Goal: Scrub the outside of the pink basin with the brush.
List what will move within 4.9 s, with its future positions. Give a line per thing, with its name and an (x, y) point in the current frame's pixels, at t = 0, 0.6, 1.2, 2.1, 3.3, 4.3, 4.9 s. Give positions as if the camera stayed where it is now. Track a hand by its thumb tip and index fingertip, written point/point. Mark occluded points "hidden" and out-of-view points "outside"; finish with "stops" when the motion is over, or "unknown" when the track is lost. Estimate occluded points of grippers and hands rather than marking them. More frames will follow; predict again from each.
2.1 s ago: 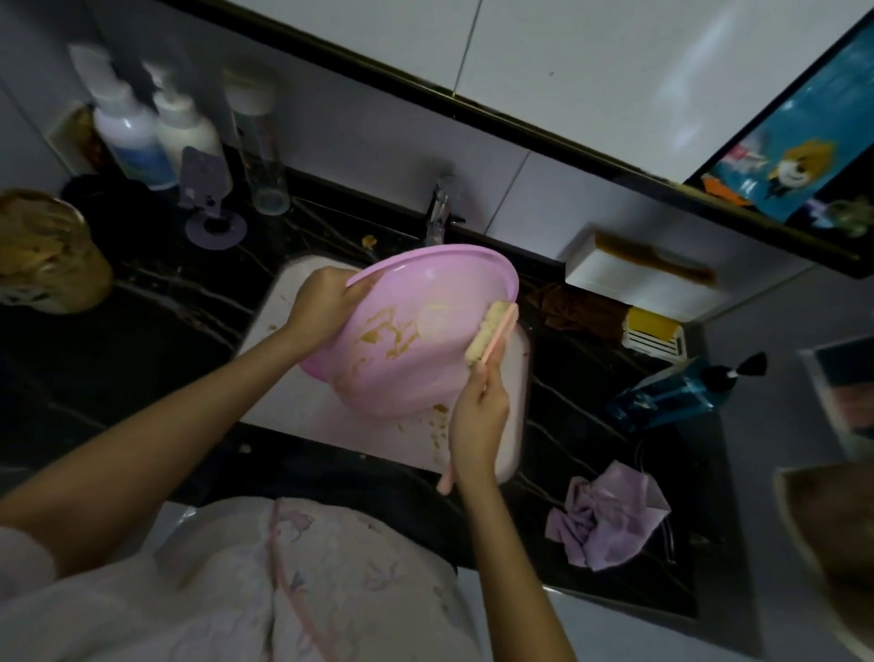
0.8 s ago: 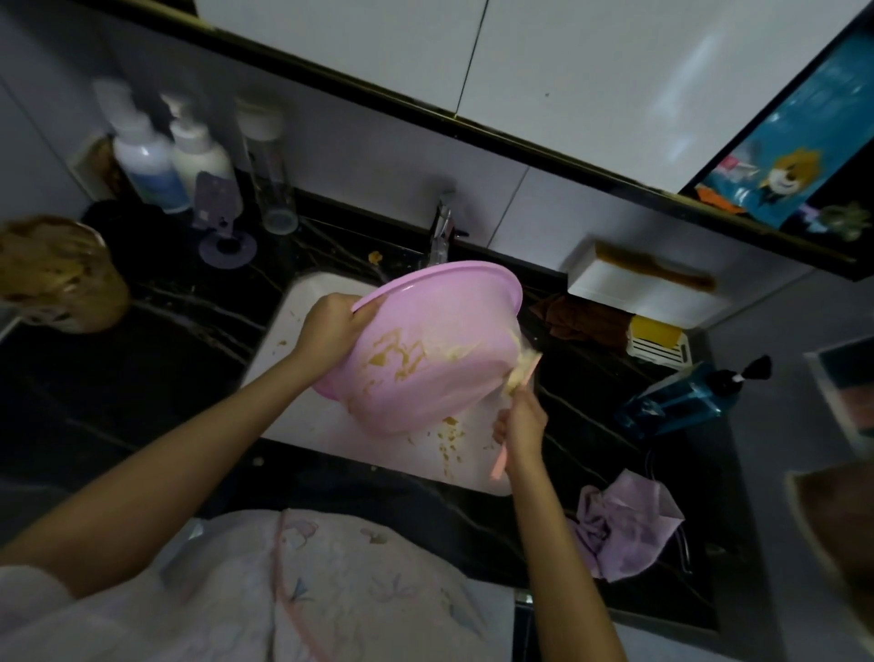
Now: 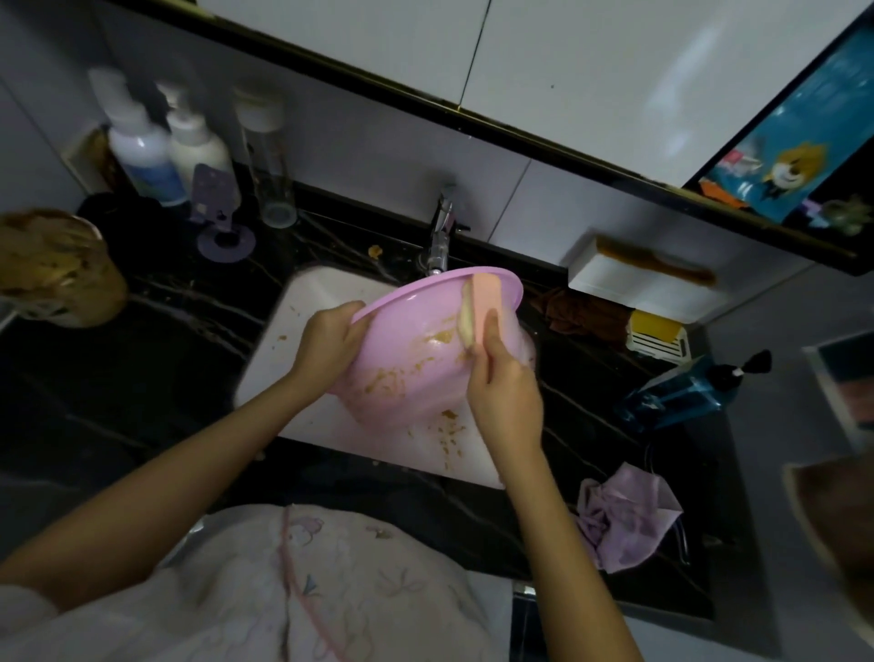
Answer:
peach-handled scrub brush: (485, 325) (516, 326) (473, 347) (515, 337) (517, 319) (528, 331) (504, 321)
left hand: (370, 311)/(360, 334) (378, 295)/(361, 325) (365, 293)/(340, 321) (365, 286)/(336, 315) (390, 298)/(375, 324) (357, 333)/(355, 351) (377, 285)/(351, 319)
right hand: (477, 345)/(492, 304) (513, 340)/(528, 305) (481, 370)/(490, 326) (507, 346)/(514, 317) (509, 334)/(537, 299) (526, 340)/(544, 311) (499, 339)/(513, 304)

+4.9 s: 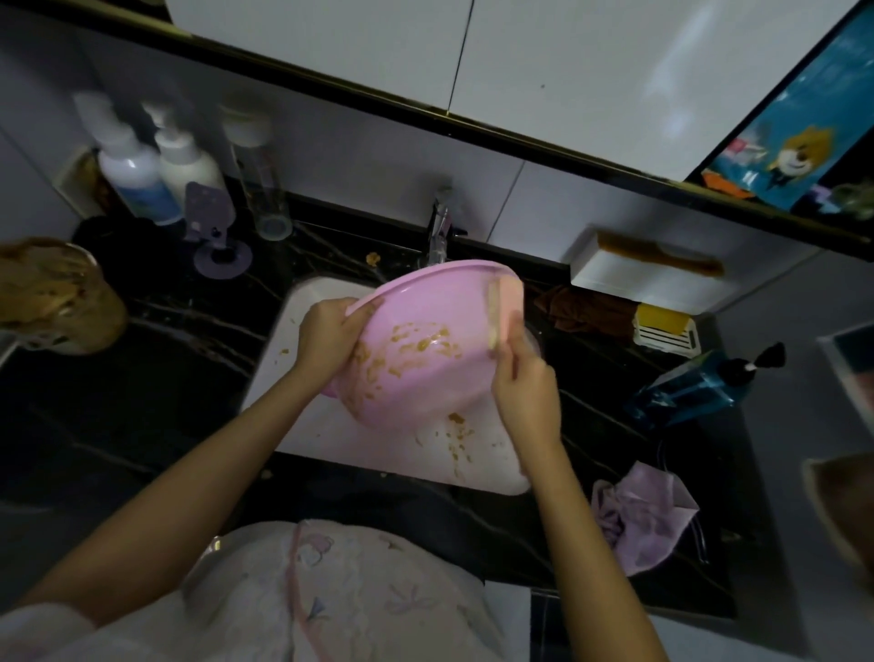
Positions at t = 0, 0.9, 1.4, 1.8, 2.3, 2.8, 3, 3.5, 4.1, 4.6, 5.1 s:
pink plastic basin: (422, 343) (416, 338) (415, 340) (413, 341) (402, 347) (415, 353) (413, 348) (409, 342) (414, 349) stops
peach-handled scrub brush: (507, 328) (450, 361) (455, 362) (444, 378) (458, 350) (510, 332) (450, 376) (513, 362) (516, 335) (439, 338) (424, 345)
left hand: (376, 297)/(351, 333) (358, 281)/(339, 320) (345, 283)/(336, 322) (342, 290)/(326, 327) (361, 291)/(342, 324) (403, 288)/(379, 321) (397, 283)/(367, 316) (388, 273)/(362, 309) (398, 289)/(370, 321) (393, 300)/(374, 329) (391, 290)/(395, 317)
right hand: (502, 346)/(515, 309) (452, 392)/(467, 348) (463, 388)/(472, 350) (451, 401)/(468, 364) (473, 372)/(475, 322) (509, 346)/(522, 306) (475, 403)/(470, 351) (511, 379)/(515, 350) (508, 340)/(523, 310) (440, 359)/(462, 309) (420, 382)/(450, 320)

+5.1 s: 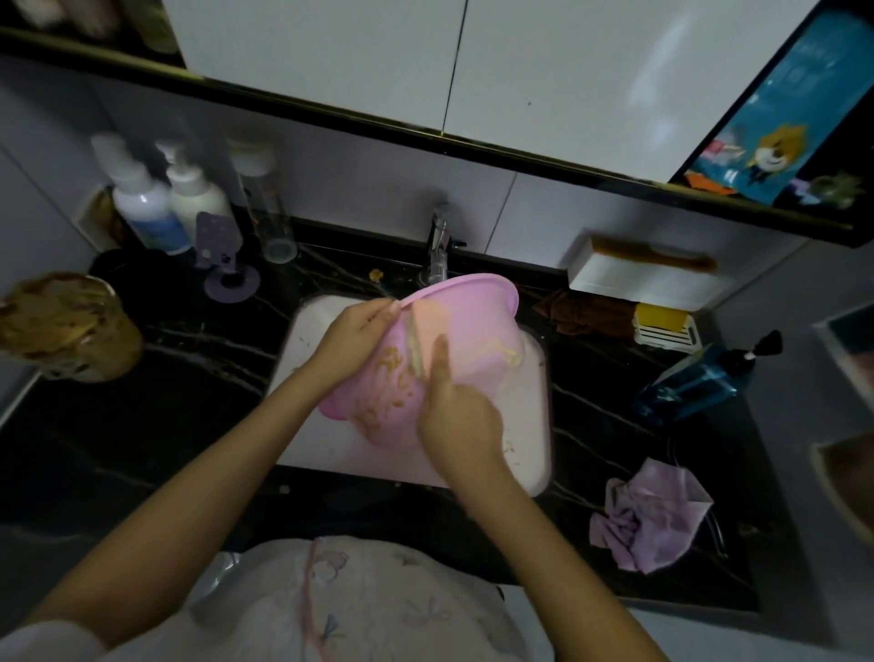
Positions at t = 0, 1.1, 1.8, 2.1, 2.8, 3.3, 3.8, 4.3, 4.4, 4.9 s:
pink plastic basin: (426, 360) (428, 357) (424, 353) (416, 352) (415, 353) (419, 355) (424, 358) (438, 354) (443, 354) (419, 353)
peach-handled scrub brush: (432, 352) (492, 357) (460, 380) (427, 384) (514, 349) (448, 334) (435, 350) (455, 355) (479, 341) (494, 341)
left hand: (397, 303)/(402, 328) (389, 317)/(384, 344) (382, 302)/(367, 336) (373, 299)/(365, 332) (369, 301)/(361, 335) (376, 310)/(376, 338) (384, 313)/(382, 343) (371, 334)/(367, 355) (361, 347)/(361, 369) (370, 303)/(379, 327)
right hand: (430, 389)/(455, 327) (503, 372)/(508, 326) (481, 404)/(489, 356) (442, 419)/(446, 368) (507, 359)/(500, 343) (453, 353)/(458, 313) (447, 362)/(461, 320) (465, 383)/(473, 331) (490, 359)/(500, 313) (503, 356)/(508, 315)

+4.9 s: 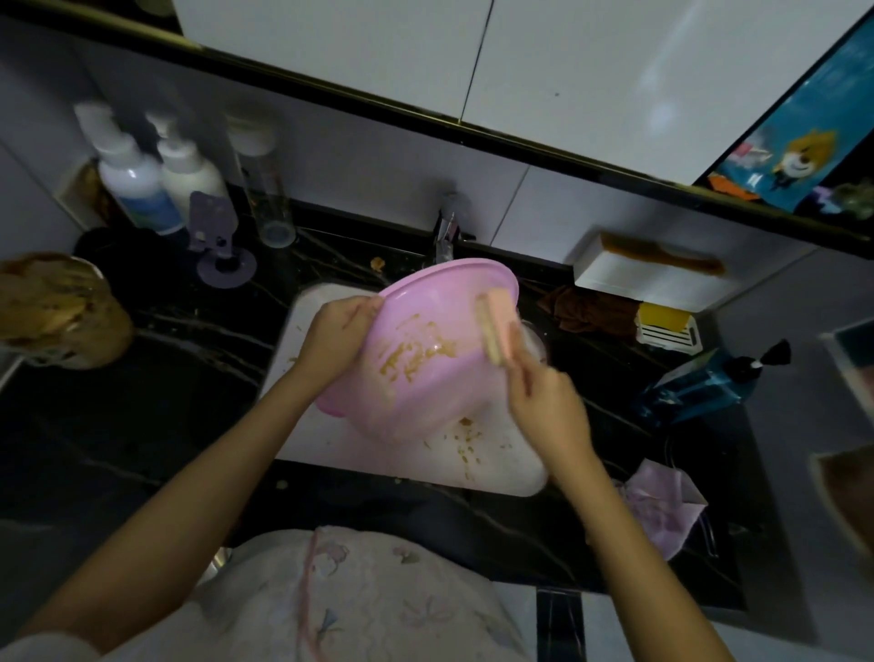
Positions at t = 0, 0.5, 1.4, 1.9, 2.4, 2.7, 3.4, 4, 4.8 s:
peach-handled scrub brush: (501, 340) (494, 323) (486, 341) (529, 328) (519, 335) (475, 352) (479, 320) (511, 313) (522, 336)
left hand: (375, 297)/(382, 321) (380, 291)/(379, 323) (361, 296)/(356, 333) (378, 298)/(373, 333) (384, 305)/(373, 342) (366, 297)/(362, 335) (381, 301)/(370, 335) (347, 322)/(348, 343) (396, 307)/(397, 334)
right hand: (511, 356)/(517, 314) (485, 349)/(499, 306) (496, 360)/(507, 322) (527, 333)/(516, 333) (521, 347)/(525, 326) (482, 372)/(497, 331) (480, 338)/(486, 293) (520, 321)/(523, 293) (529, 351)/(535, 313)

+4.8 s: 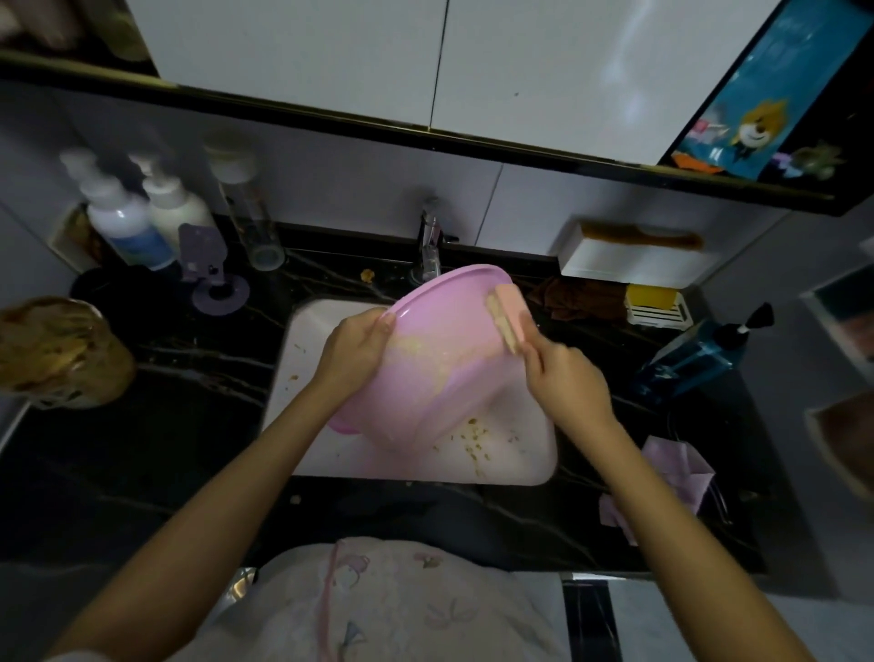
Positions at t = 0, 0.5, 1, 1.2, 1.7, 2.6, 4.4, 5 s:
pink plastic basin: (427, 359) (419, 353) (420, 352) (424, 354) (433, 355) (440, 357) (459, 386) (446, 368)
peach-handled scrub brush: (515, 328) (436, 370) (466, 341) (476, 358) (478, 322) (431, 314) (502, 314) (489, 337)
left hand: (389, 313)/(393, 339) (370, 304)/(376, 335) (368, 300)/(370, 333) (375, 306)/(385, 336) (390, 307)/(393, 333) (382, 314)/(385, 344) (443, 356)/(428, 358) (394, 344)/(387, 373)
right hand: (522, 341)/(524, 305) (467, 390)/(471, 345) (478, 361)/(487, 326) (473, 374)/(487, 331) (488, 348)/(504, 302) (432, 339)/(468, 295) (502, 307)/(496, 308) (482, 366)/(495, 316)

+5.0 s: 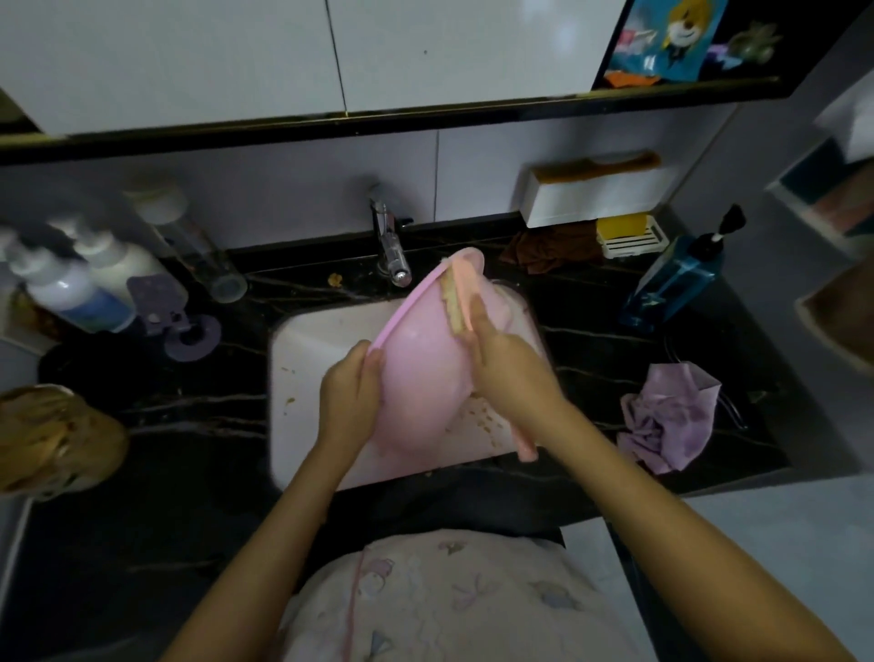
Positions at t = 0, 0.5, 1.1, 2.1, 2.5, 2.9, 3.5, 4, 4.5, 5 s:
pink plastic basin: (432, 355) (418, 333) (385, 349) (392, 353) (392, 355) (391, 355) (403, 355) (399, 364) (408, 340) (411, 339)
peach-handled scrub brush: (467, 313) (407, 372) (470, 375) (461, 338) (459, 335) (456, 391) (416, 479) (429, 341) (495, 295) (452, 325)
left hand: (373, 346)/(375, 376) (345, 311)/(357, 328) (294, 330)/(288, 367) (299, 342)/(305, 382) (298, 341)/(303, 381) (303, 342)/(309, 381) (324, 337)/(329, 378) (364, 321)/(366, 335) (330, 352)/(334, 381) (347, 311)/(346, 345)
right hand: (467, 344)/(468, 290) (431, 415)/(418, 363) (464, 375)/(468, 361) (452, 364)/(483, 336) (448, 365)/(476, 327) (443, 402)/(459, 384) (415, 478)/(402, 475) (453, 373)/(442, 318) (503, 308)/(502, 274) (466, 373)/(450, 322)

